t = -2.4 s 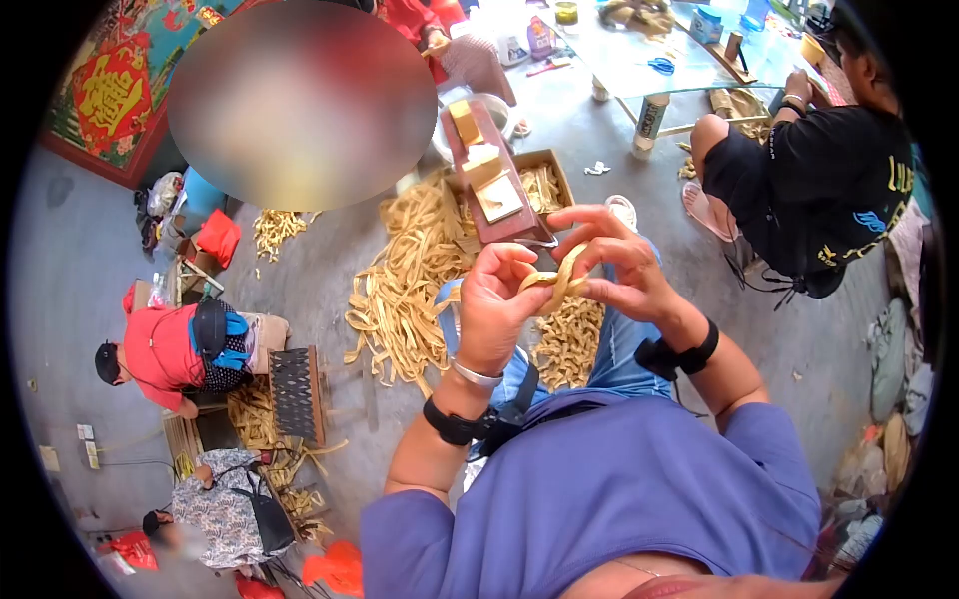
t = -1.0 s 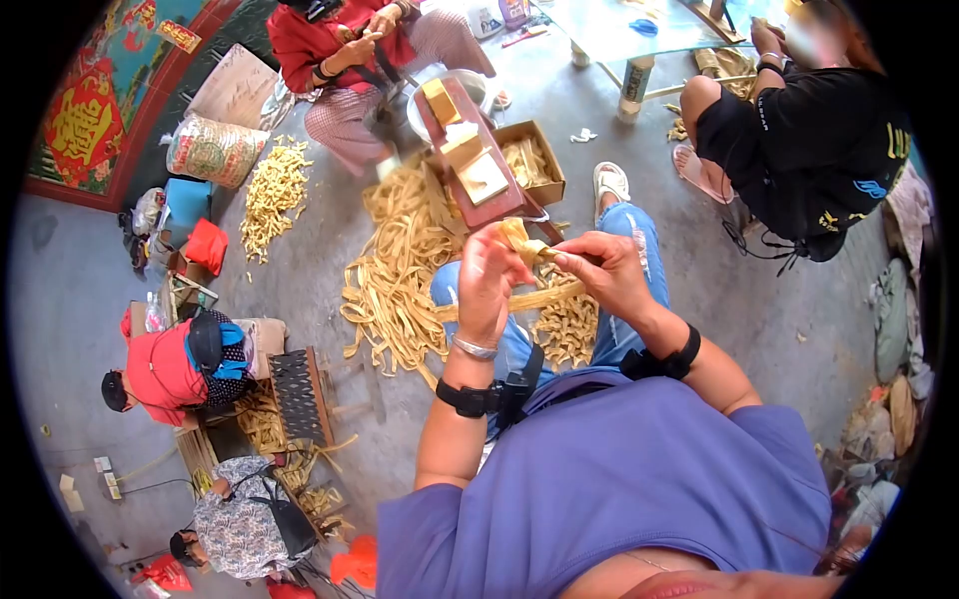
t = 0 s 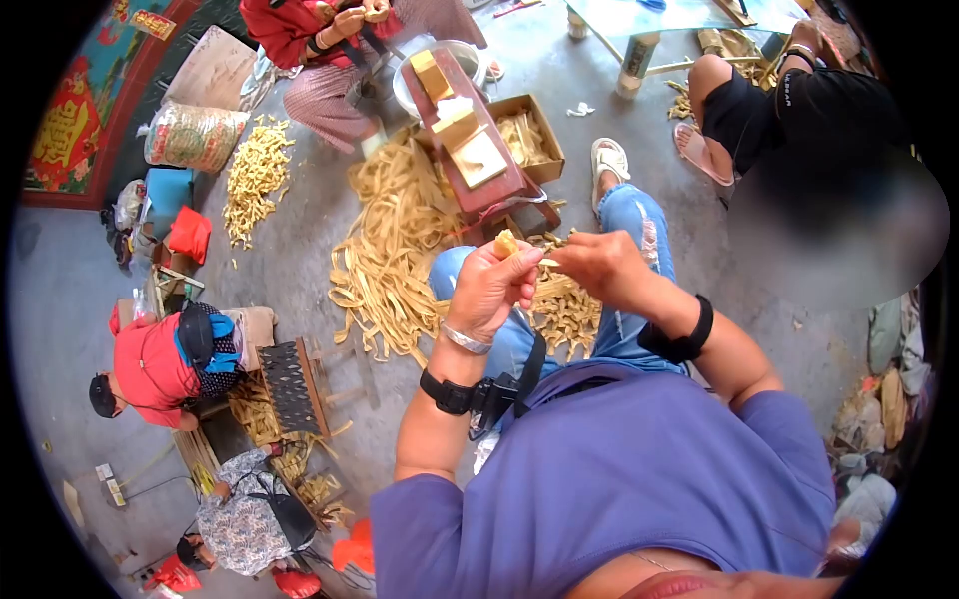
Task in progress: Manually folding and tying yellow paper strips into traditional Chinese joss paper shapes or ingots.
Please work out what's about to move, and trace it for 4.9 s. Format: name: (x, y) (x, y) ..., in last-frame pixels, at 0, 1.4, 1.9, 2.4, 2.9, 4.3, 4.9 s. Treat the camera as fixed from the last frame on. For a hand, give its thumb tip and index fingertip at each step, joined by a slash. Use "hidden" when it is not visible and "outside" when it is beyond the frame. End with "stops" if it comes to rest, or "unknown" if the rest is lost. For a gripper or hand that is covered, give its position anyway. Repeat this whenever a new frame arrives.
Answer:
long yellow strip: (524, 252) (512, 194) (560, 198) (551, 216) (563, 263) (537, 237) (476, 150)
left hand: (531, 247)/(534, 254) (431, 153)/(449, 158) (533, 208)/(556, 210) (565, 236)/(566, 218) (541, 246)/(540, 241) (515, 249)/(513, 247) (464, 157)/(468, 159)
right hand: (562, 266)/(559, 257) (499, 119)/(505, 121) (588, 155)/(566, 155) (559, 189)/(549, 187) (572, 250)/(563, 257) (575, 226)/(573, 220) (488, 137)/(492, 137)

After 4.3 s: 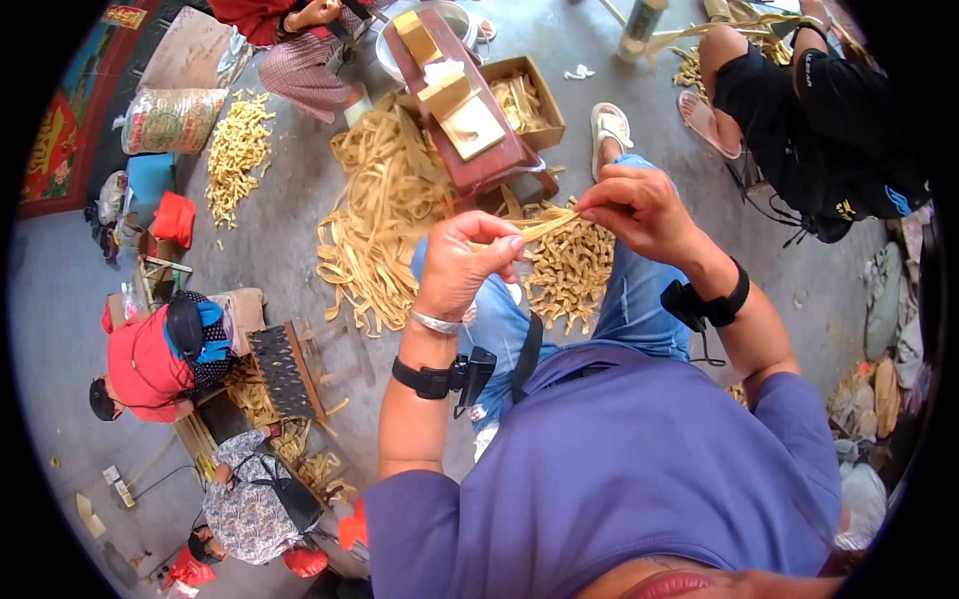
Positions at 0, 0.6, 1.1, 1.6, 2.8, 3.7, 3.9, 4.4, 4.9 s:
long yellow strip: (545, 226) (470, 119) (491, 88) (600, 184) (565, 245) (599, 315) (609, 296) (597, 287) (598, 287)
left hand: (519, 240)/(516, 237) (456, 127)/(460, 129) (502, 159)/(508, 172) (602, 201)/(596, 196) (565, 250)/(559, 249) (590, 311)/(583, 308) (601, 304)/(592, 294) (593, 295)/(585, 300) (594, 306)/(588, 290)
right hand: (589, 215)/(588, 208) (483, 105)/(488, 104) (502, 83)/(495, 95) (612, 166)/(599, 152) (571, 249)/(568, 228) (615, 336)/(607, 325) (620, 306)/(604, 307) (605, 300)/(609, 280) (620, 306)/(613, 293)

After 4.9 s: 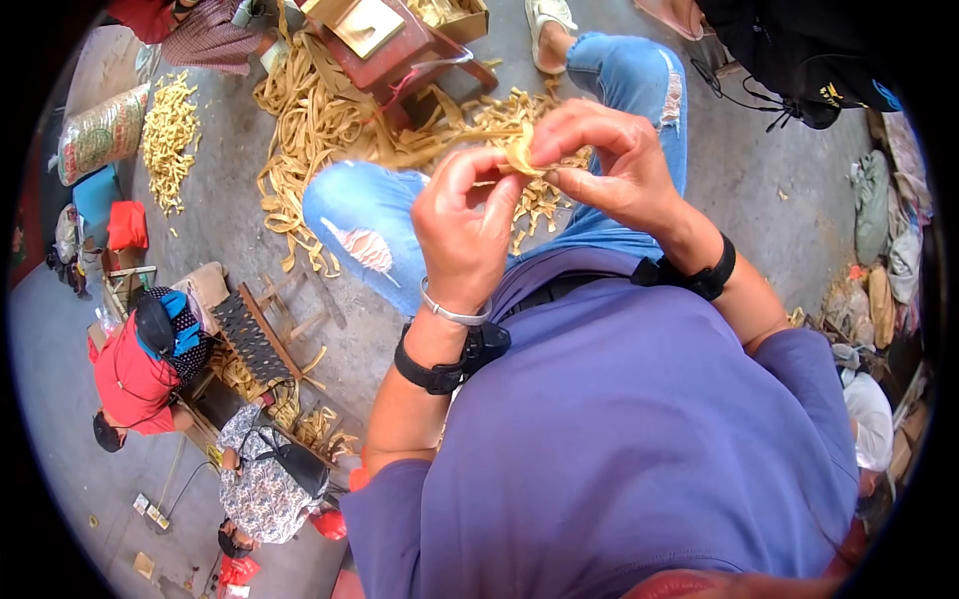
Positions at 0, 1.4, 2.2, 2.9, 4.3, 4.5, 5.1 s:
long yellow strip: (520, 151) (502, 152) (465, 124) (362, 20) (536, 46) (487, 47) (515, 90)
left hand: (522, 178)/(509, 158) (446, 149)/(468, 172) (477, 143)/(469, 107) (347, 26)/(357, 40) (534, 85)/(528, 79) (487, 113)/(474, 108) (506, 106)/(507, 73)
right hand: (555, 172)/(541, 153) (553, 161)/(544, 142) (492, 110)/(489, 100) (384, 10)/(387, 9) (530, 5)/outside (490, 26)/(453, 41) (524, 103)/(529, 82)

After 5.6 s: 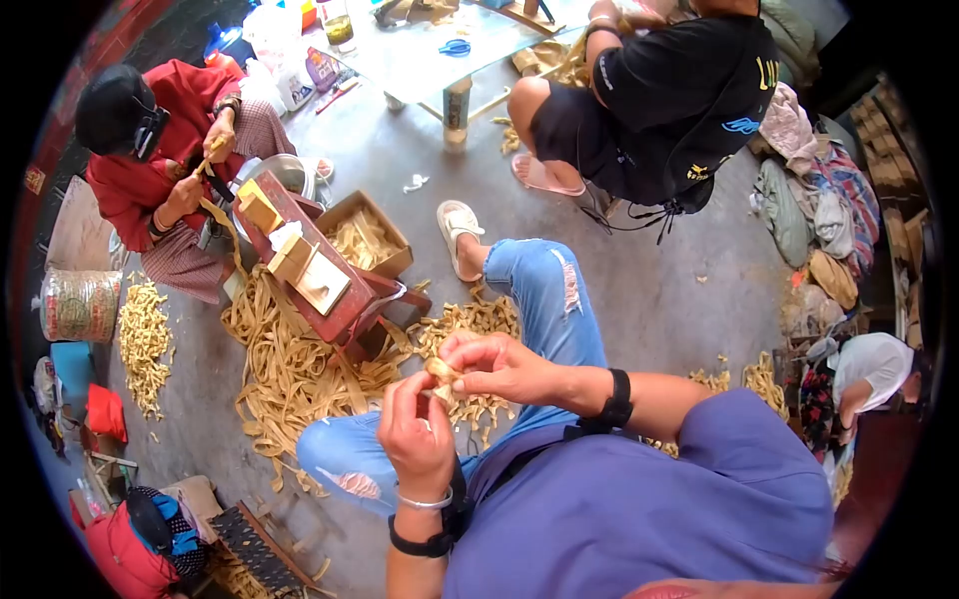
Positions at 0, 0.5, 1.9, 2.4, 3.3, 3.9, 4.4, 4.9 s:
long yellow strip: (444, 376) (424, 390) (398, 399) (367, 355) (324, 264) (436, 317) (445, 368) (445, 395)
left hand: (439, 393)/(429, 376) (401, 404)/(401, 404) (419, 407)/(406, 388) (368, 364)/(364, 351) (306, 292)/(312, 298) (416, 299)/(425, 298) (437, 395)/(432, 393) (436, 417)/(435, 415)
right hand: (456, 393)/(442, 382) (452, 380)/(443, 374) (418, 388)/(418, 377) (380, 349)/(379, 346) (328, 250)/(331, 247) (445, 308)/(431, 305) (447, 340)/(437, 339) (437, 382)/(438, 387)

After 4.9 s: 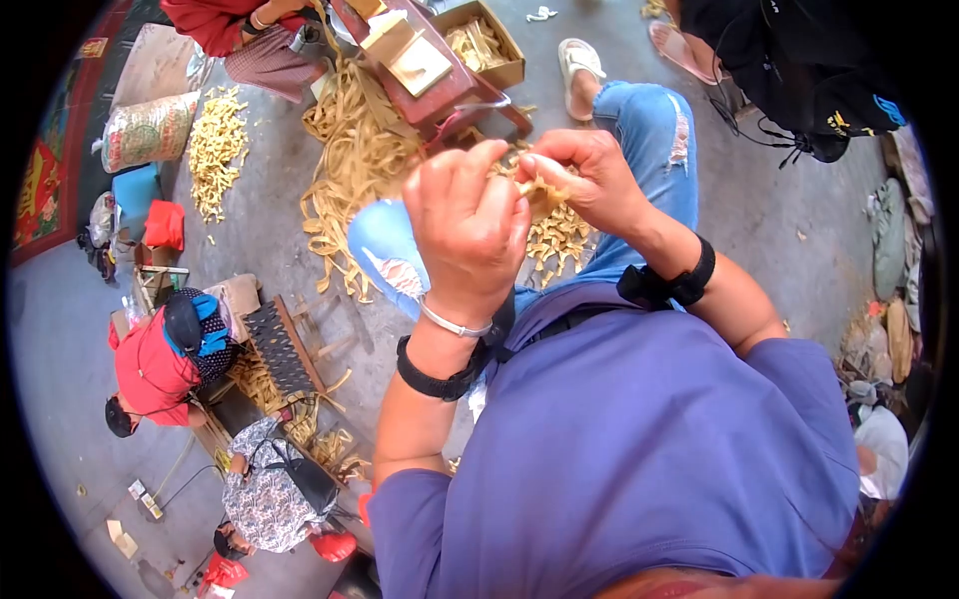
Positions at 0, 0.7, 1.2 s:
long yellow strip: (532, 177) (535, 185) (499, 137)
left hand: (514, 196)/(515, 189) (493, 189)/(481, 195) (473, 161)/(477, 171)
right hand: (527, 161)/(525, 172) (570, 168)/(546, 177) (532, 128)/(520, 130)

